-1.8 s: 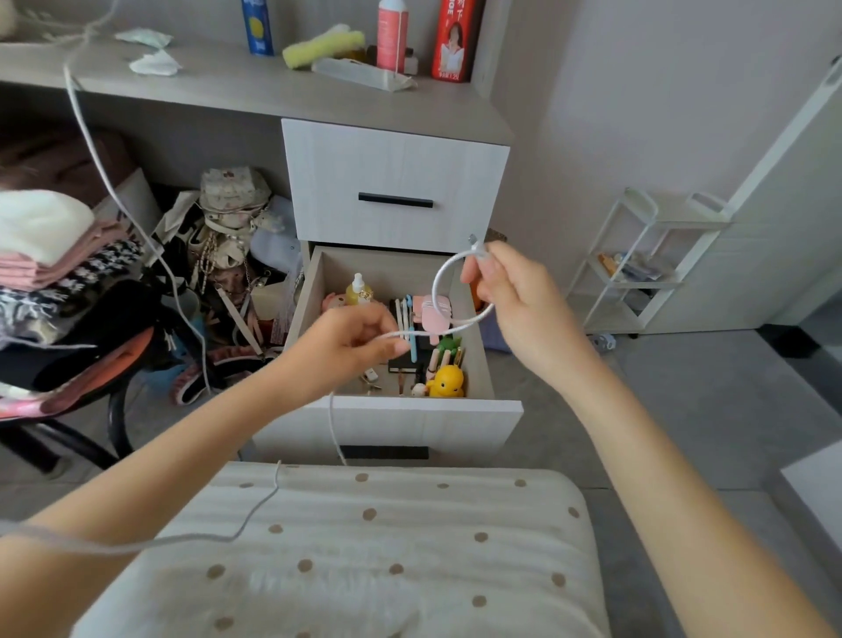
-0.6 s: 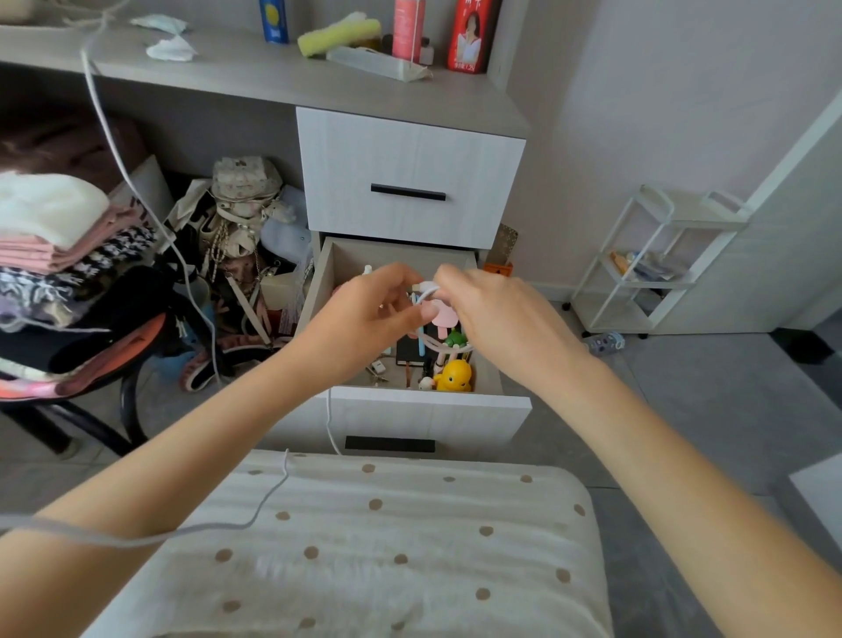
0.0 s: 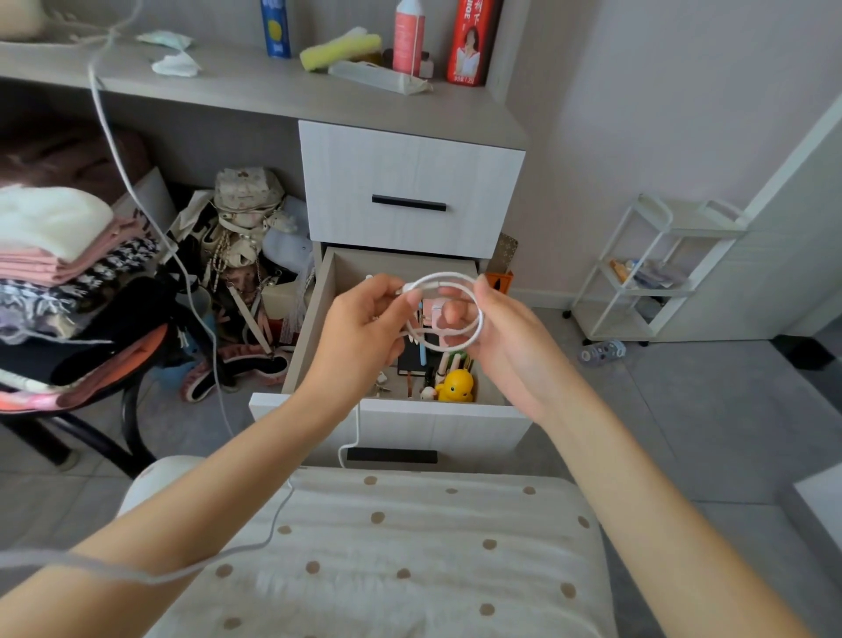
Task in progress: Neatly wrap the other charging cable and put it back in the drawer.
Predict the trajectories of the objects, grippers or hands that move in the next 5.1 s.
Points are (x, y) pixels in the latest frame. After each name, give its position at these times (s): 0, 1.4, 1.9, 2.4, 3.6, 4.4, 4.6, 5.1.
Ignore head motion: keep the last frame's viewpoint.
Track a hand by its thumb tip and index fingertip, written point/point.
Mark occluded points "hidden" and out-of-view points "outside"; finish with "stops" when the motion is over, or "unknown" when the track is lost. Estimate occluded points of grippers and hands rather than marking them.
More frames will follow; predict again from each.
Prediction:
white charging cable: (441, 313) (464, 317) (501, 345) (468, 377) (418, 346) (431, 304) (441, 302) (480, 284)
left hand: (414, 291)/(422, 304) (461, 332)/(459, 342) (434, 351)/(434, 348) (464, 334)/(444, 296) (410, 283)/(406, 318) (393, 246)/(417, 295) (423, 263)/(431, 294) (471, 407)/(462, 420)
right hand: (470, 282)/(431, 294) (479, 274)/(500, 295) (470, 303)/(484, 329) (442, 326)/(472, 346) (461, 300)/(454, 332) (458, 276)/(446, 298) (466, 276)/(450, 291) (516, 261)/(508, 274)

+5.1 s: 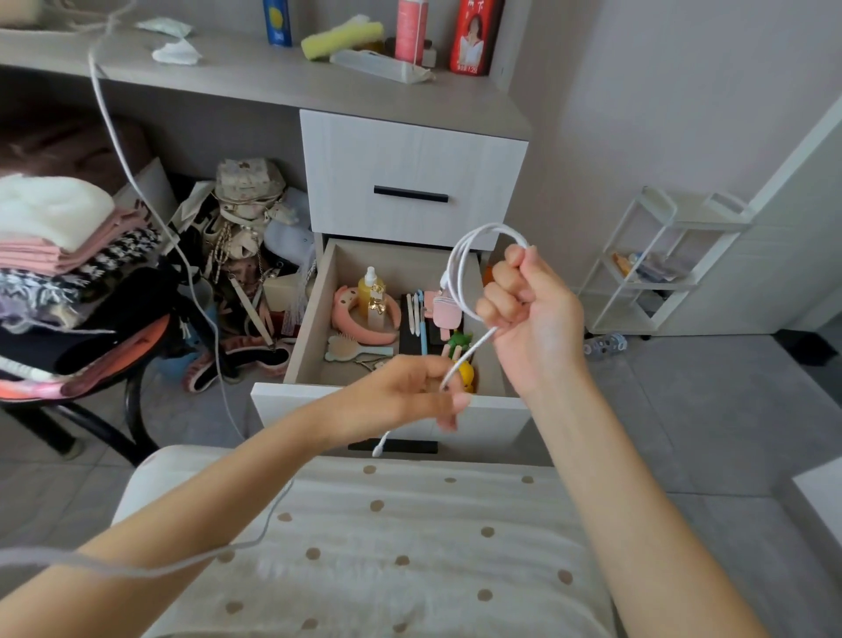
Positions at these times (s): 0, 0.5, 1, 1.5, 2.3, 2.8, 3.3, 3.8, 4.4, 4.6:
white charging cable: (482, 274) (477, 328) (456, 361) (453, 367) (423, 371) (406, 357) (397, 337) (423, 332) (436, 334) (430, 343)
left hand: (472, 396)/(463, 409) (428, 308)/(422, 302) (448, 316)/(419, 342) (405, 341)/(421, 329) (426, 305)/(426, 336) (420, 279)/(422, 313) (371, 268)/(404, 294) (393, 299)/(418, 324) (415, 332)/(411, 352) (419, 352)/(418, 349)
right hand: (519, 250)/(510, 263) (490, 283)/(497, 309) (445, 314)/(458, 351) (440, 326)/(462, 346) (424, 313)/(435, 338) (442, 302)/(417, 293) (422, 328)/(405, 339) (449, 308)/(441, 331) (460, 312)/(461, 339) (455, 322)/(459, 351)

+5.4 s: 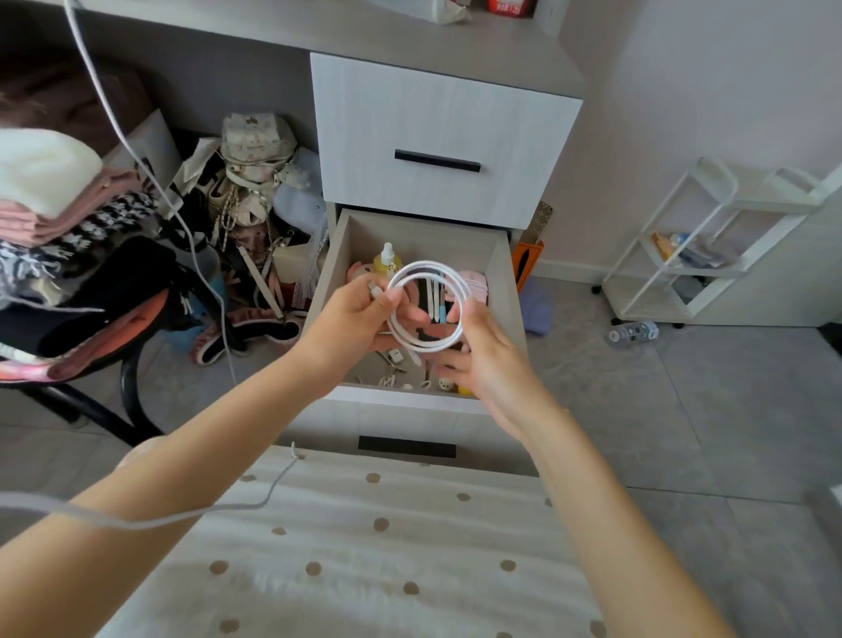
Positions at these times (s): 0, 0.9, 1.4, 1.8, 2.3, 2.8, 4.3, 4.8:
white charging cable: (428, 306) (382, 313) (367, 348) (365, 351) (368, 360) (370, 362) (356, 358) (356, 358)
small white charger plug: (395, 357) hidden hidden hidden hidden (401, 359) (447, 396) (446, 398)
left hand: (397, 285)/(409, 302) (367, 315)/(368, 326) (359, 357)/(356, 361) unknown
right hand: (458, 299)/(434, 311) (393, 321)/(387, 329) (377, 351)/(382, 327) (375, 356)/(374, 341) (373, 364)/(372, 343) (407, 350)/(397, 334) (440, 384)/(440, 385) unknown

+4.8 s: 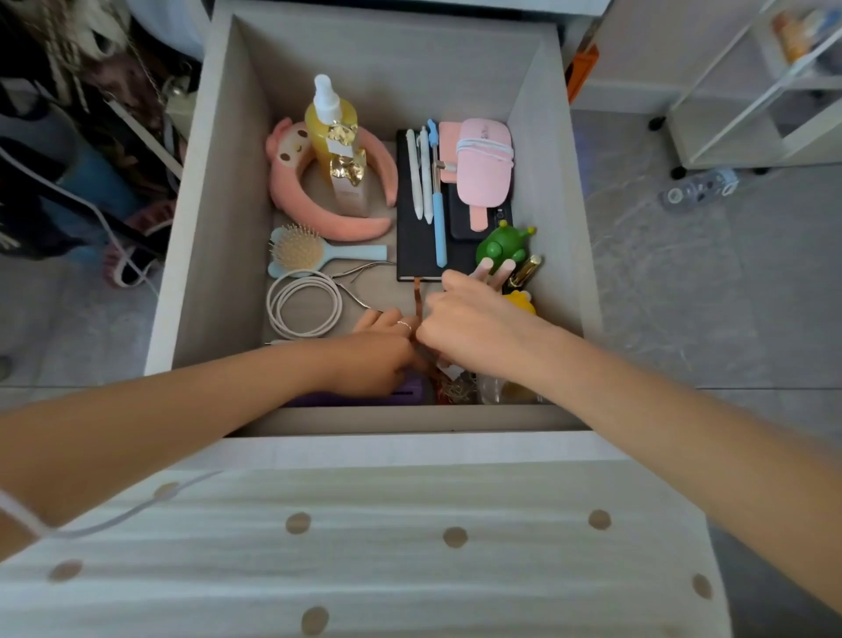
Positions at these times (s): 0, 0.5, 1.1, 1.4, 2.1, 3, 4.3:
white drawer with black handle: (388, 263) (388, 263) (388, 263) (388, 263) (385, 295) (394, 164) (396, 77)
small white charger plug: (451, 366) (450, 366) (433, 369) (433, 369) hidden hidden hidden
left hand: (405, 365)/(445, 373) (398, 351)/(437, 375) (359, 308)/(398, 329) (360, 354)/(373, 364) (276, 456)/(326, 404) (289, 182)/(339, 158) (328, 35)/(353, 46)

